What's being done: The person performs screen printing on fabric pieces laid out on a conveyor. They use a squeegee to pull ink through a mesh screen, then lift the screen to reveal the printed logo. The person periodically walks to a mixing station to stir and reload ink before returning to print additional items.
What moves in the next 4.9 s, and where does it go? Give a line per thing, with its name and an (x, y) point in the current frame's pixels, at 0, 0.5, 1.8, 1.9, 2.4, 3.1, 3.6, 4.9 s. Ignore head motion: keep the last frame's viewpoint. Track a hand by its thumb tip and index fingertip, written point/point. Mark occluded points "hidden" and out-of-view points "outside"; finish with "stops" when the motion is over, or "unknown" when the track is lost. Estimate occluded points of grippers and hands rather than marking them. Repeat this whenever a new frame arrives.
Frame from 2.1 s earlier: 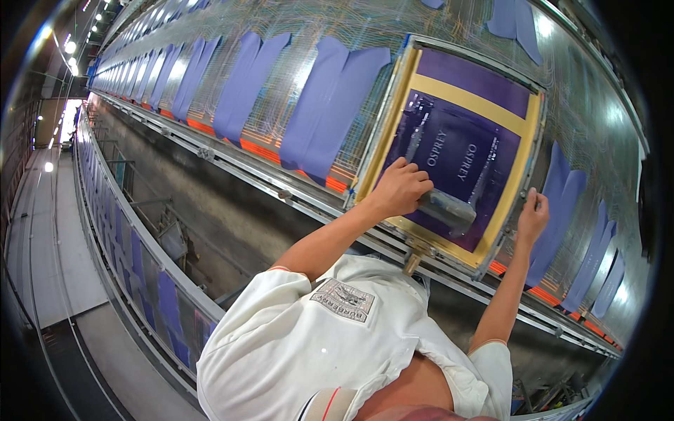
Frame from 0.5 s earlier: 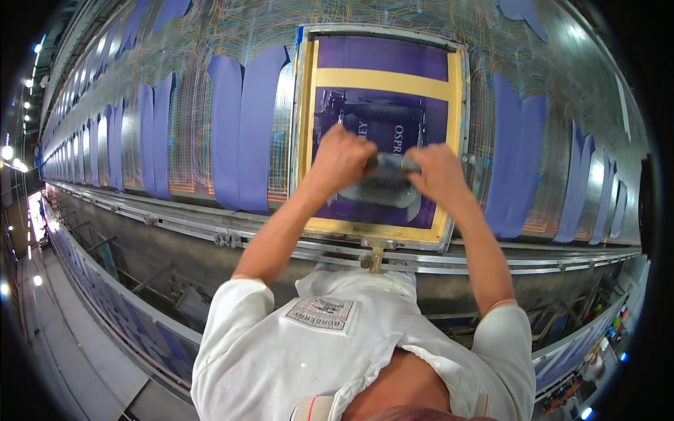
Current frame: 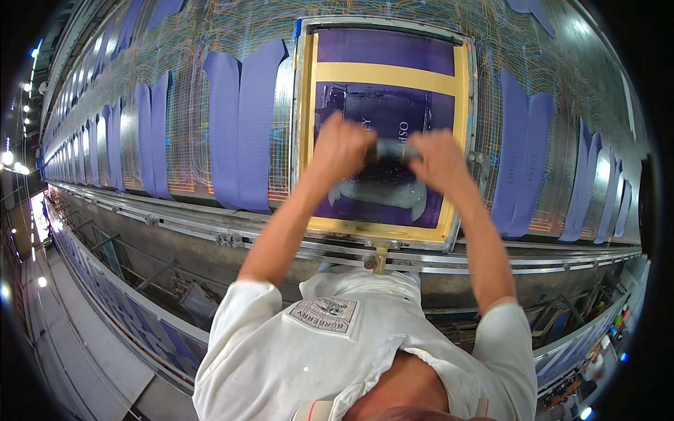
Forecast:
purple printing screen with metal frame and yellow tape: (382, 128) (382, 128) (348, 105) (308, 104) (254, 124) (242, 124) stops
gray ink-covered squeegee: (390, 152) (396, 84) (339, 182) (313, 174) (249, 205) (246, 91) (248, 124) (251, 149)
left hand: (372, 157)/(365, 149) (378, 101)/(370, 85) (309, 191)/(304, 178) (290, 183)/(283, 171) (234, 214)/(230, 203) (235, 104)/(228, 94) (237, 135)/(228, 126) (242, 157)/(233, 146)
right hand: (411, 164)/(413, 149) (413, 102)/(416, 86) (473, 91)/(480, 100) (427, 81)/(439, 90) (341, 118)/(351, 127) (253, 98)/(266, 84) (268, 134)/(266, 119) (266, 154)/(266, 142)

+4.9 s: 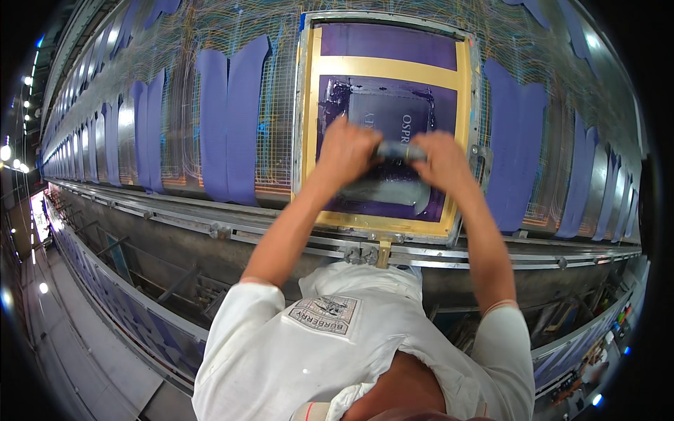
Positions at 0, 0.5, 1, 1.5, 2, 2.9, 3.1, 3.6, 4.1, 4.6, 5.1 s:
purple printing screen with metal frame and yellow tape: (388, 123) (385, 126) (256, 116) (257, 120) (247, 118) (247, 118) (247, 118) (247, 118) (247, 118) (196, 120) (175, 128)
gray ink-covered squeegee: (396, 153) (392, 194) (246, 169) (241, 170) (242, 128) (239, 180) (239, 128) (241, 90) (244, 180) (183, 173) (159, 191)
left hand: (380, 160)/(373, 147) (361, 197)/(367, 181) (234, 177)/(227, 166) (228, 180)/(222, 169) (230, 138)/(224, 128) (230, 189)/(222, 179) (229, 139)/(222, 127) (232, 104)/(226, 93) (229, 187)/(225, 174) (175, 180)/(169, 170) (154, 196)/(149, 188)
right hand: (414, 161)/(416, 148) (488, 135)/(487, 143) (343, 113)/(349, 122) (332, 119)/(345, 125) (264, 134)/(257, 120) (255, 187)/(252, 176) (257, 134)/(256, 124) (254, 100)/(259, 85) (332, 113)/(349, 114) (237, 115)/(246, 119) (201, 118)/(211, 121)

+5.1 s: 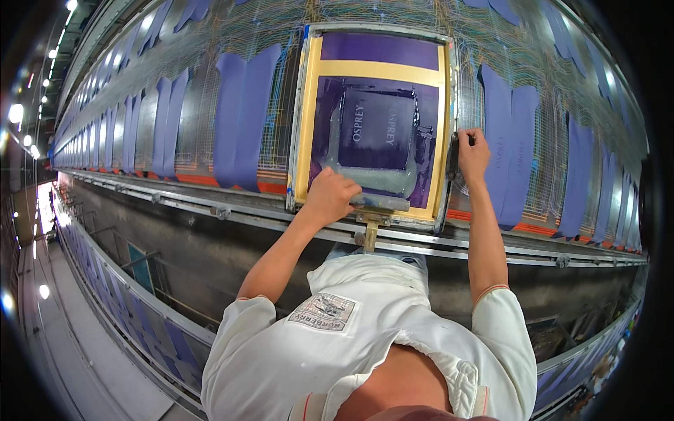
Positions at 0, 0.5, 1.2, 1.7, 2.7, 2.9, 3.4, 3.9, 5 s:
purple printing screen with metal frame and yellow tape: (374, 123) (376, 118) (376, 118) (376, 118) (376, 118) (378, 122) (251, 108) (252, 112) (247, 112)
gray ink-covered squeegee: (376, 201) (384, 85) (389, 84) (387, 147) (385, 179) (382, 178) (243, 157) (247, 140) (255, 93)
left hand: (356, 207)/(354, 195) (371, 96)/(364, 82) (374, 93)/(368, 81) (369, 153)/(365, 139) (360, 181)/(362, 168) (352, 186)/(356, 169) (233, 163)/(228, 154) (234, 149)/(229, 139) (246, 103)/(243, 96)
right hand: (462, 129)/(465, 135) (402, 94)/(408, 85) (404, 93)/(410, 85) (406, 156)/(407, 143) (465, 129)/(473, 132) (473, 125)/(475, 134) (317, 106)/(324, 113) (315, 102)/(328, 103) (264, 100)/(268, 90)

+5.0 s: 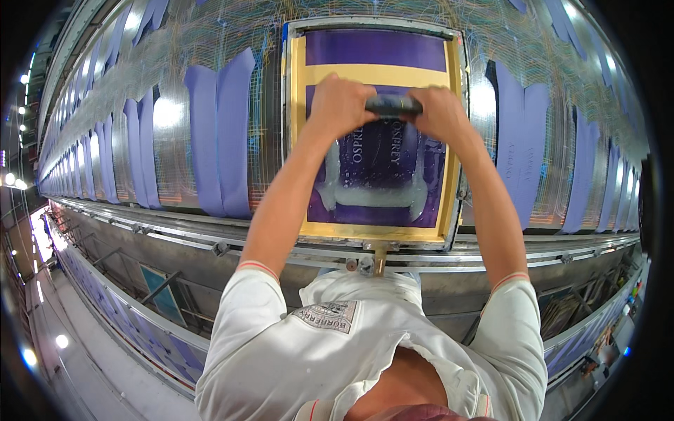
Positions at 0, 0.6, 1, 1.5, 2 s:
purple printing screen with metal frame and yellow tape: (376, 129) (376, 129) (376, 129) (379, 130) (236, 130)
gray ink-covered squeegee: (391, 105) (391, 88) (391, 164) (390, 194) (233, 181)
left hand: (377, 117)/(367, 106) (376, 102)/(366, 87) (369, 169)/(367, 159) (356, 198)/(362, 188) (223, 189)/(217, 181)
right hand: (407, 118)/(412, 106) (407, 100)/(414, 89) (405, 171)/(410, 158) (484, 137)/(486, 141) (321, 124)/(328, 128)

